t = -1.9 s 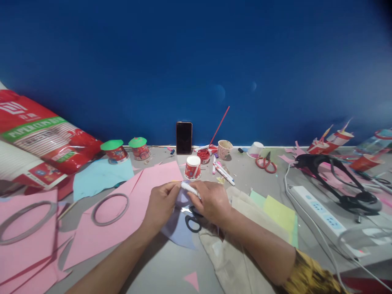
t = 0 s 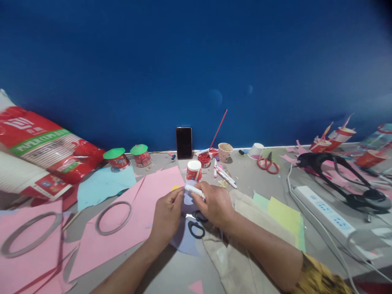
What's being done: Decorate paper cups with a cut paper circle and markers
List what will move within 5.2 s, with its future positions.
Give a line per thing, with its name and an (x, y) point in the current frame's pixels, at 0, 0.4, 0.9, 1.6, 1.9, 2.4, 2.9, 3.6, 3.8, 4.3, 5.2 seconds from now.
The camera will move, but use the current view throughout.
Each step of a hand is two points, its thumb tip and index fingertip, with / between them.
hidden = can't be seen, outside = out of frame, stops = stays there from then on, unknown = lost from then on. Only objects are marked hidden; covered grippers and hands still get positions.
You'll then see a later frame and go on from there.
white glue stick: (194, 190) (192, 192) (192, 192) (191, 193) (195, 188) (194, 189) (209, 170) (212, 170) (210, 166) (204, 167) (215, 163)
lavender paper circle: (187, 198) (186, 200) (187, 199) (186, 200) (188, 197) (186, 197) (179, 196) (182, 203) (185, 199) stops
left hand: (185, 191)/(191, 191) (184, 190)/(190, 192) (185, 190)/(189, 191) (184, 190)/(188, 191) (184, 190)/(188, 190) (183, 189)/(186, 195) (178, 193)/(182, 186) (182, 191)/(188, 193) (189, 178)/(187, 171) (197, 176)/(197, 165) (192, 178)/(202, 164)
right hand: (192, 194)/(195, 191) (191, 197)/(193, 193) (191, 197)/(192, 191) (191, 198)/(192, 191) (193, 194)/(195, 189) (194, 193)/(195, 188) (205, 176)/(205, 171) (209, 170)/(210, 171) (208, 168)/(208, 166) (201, 170)/(200, 166) (214, 159)/(213, 164)

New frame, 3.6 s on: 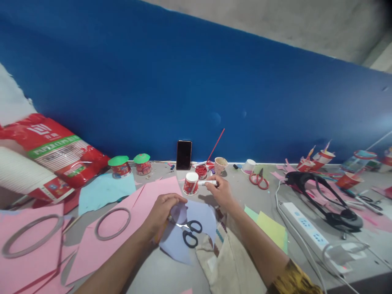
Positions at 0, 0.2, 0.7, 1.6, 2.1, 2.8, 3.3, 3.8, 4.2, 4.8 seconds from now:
white glue stick: (208, 183) (207, 179) (202, 179) (212, 176) (213, 176) (208, 181) (209, 173) (202, 181) (207, 182) (209, 181)
red and white paper cup: (191, 183) (191, 183) (191, 180) (196, 185) (193, 181) (197, 187) (181, 175) (191, 182) (186, 180) (180, 176)
left hand: (180, 200)/(185, 203) (187, 189)/(185, 181) (194, 187)/(194, 176) (190, 189)/(200, 176) (192, 186)/(196, 171) (193, 191)/(202, 179) (188, 178)/(183, 168) (197, 189)/(195, 177) (192, 184)/(188, 173) (187, 180)/(182, 171)
right hand: (206, 182)/(207, 183) (205, 180)/(205, 179) (198, 182)/(198, 178) (211, 173)/(210, 177) (211, 174)/(211, 176) (205, 181)/(204, 181) (209, 176)/(207, 175) (199, 187)/(200, 186) (204, 189)/(208, 189) (191, 213)/(185, 206)

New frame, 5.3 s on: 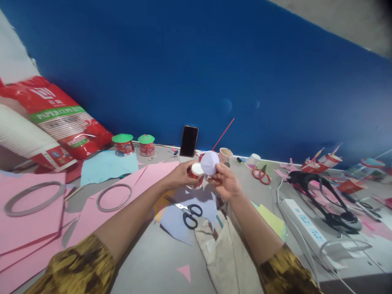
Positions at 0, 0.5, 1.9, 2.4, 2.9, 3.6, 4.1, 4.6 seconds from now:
lavender paper circle: (209, 163) (202, 168) (196, 174) stops
red and white paper cup: (196, 174) (194, 185) stops
left hand: (199, 182)/(202, 169) (188, 166)/(191, 166) (195, 173)/(186, 177) (197, 172)/(187, 176) (194, 176)/(185, 176) (193, 166)/(186, 169) (196, 169)/(197, 168) (196, 164)/(196, 166)
right hand: (214, 164)/(215, 168) (207, 166)/(212, 172) (200, 171)/(202, 170) (200, 171)/(202, 169) (199, 170)/(202, 170) (204, 169)/(207, 169) (197, 179)/(199, 169) (195, 180)/(200, 170)

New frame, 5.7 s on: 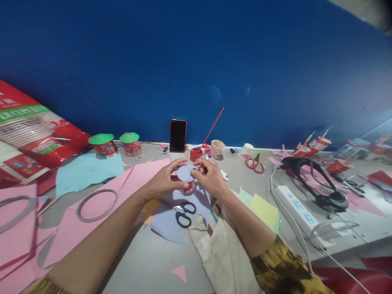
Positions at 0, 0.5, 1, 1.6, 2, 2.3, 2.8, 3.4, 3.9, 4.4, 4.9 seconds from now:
left hand: (190, 185)/(188, 160) (192, 185)/(192, 164) (185, 174)/(183, 157) (189, 177)/(187, 162) (190, 178)/(185, 161) (190, 178)/(186, 162) (190, 179)/(185, 163) (190, 182)/(190, 172) (187, 167)/(190, 170) (186, 195)/(190, 182) (185, 196)/(192, 180)
right hand: (192, 172)/(193, 167) (193, 169)/(193, 164) (193, 166)/(202, 176) (188, 174)/(199, 180) (187, 173)/(197, 182) (185, 177)/(196, 183) (188, 168)/(194, 179) (190, 168)/(193, 178) (189, 168)/(193, 179) (200, 155)/(203, 174) (191, 169)/(182, 171)

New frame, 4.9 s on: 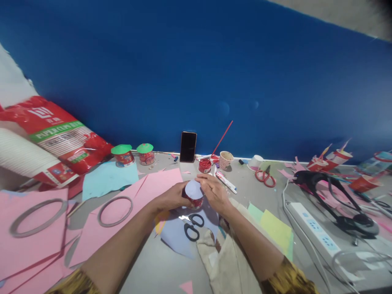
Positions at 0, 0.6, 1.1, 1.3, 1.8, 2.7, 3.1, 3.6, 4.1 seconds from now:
lavender paper circle: (194, 189) (196, 192) (167, 154) (134, 133) (160, 156) (175, 177) (176, 177) stops
red and white paper cup: (194, 199) (194, 202) (170, 165) (140, 145) (163, 166) (174, 187) (175, 188) (175, 190) (176, 191)
left hand: (194, 208)/(201, 192) (195, 210)/(200, 197) (176, 166)/(171, 157) (150, 146)/(140, 140) (166, 169)/(160, 156) (178, 190)/(176, 176) (181, 191)/(177, 176) (182, 195)/(172, 171) (173, 178)/(172, 169)
right hand: (201, 181)/(192, 182) (206, 182)/(198, 180) (182, 210)/(189, 220) (178, 213)/(188, 223) (181, 213)/(186, 219) (226, 169)/(228, 177) (224, 167)/(226, 175) (222, 165)/(223, 175) (228, 165)/(226, 174)

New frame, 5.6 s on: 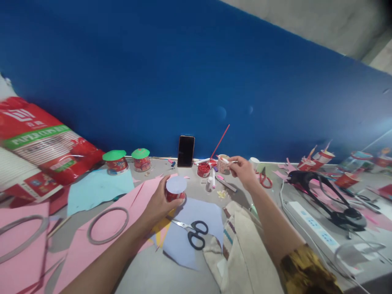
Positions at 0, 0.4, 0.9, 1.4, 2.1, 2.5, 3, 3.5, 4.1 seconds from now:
white marker with pink-red tip: (231, 163) (221, 152) (213, 159) (211, 160) (212, 159) (203, 167) (210, 173) (201, 177) (203, 176)
left hand: (182, 198)/(173, 175) (181, 198)/(173, 176) (181, 197)/(172, 176) (182, 197)/(173, 177) (183, 197)/(174, 183) (179, 198)/(176, 179) (183, 201)/(177, 180) (180, 196)/(177, 180) (181, 193)/(173, 180)
right hand: (227, 162)/(226, 161) (218, 148)/(218, 155) (208, 159)/(209, 163) (210, 159)/(210, 162) (209, 155)/(209, 159) (200, 162)/(205, 167) (207, 168)/(212, 173) (200, 174)/(203, 177) (201, 172)/(204, 175)

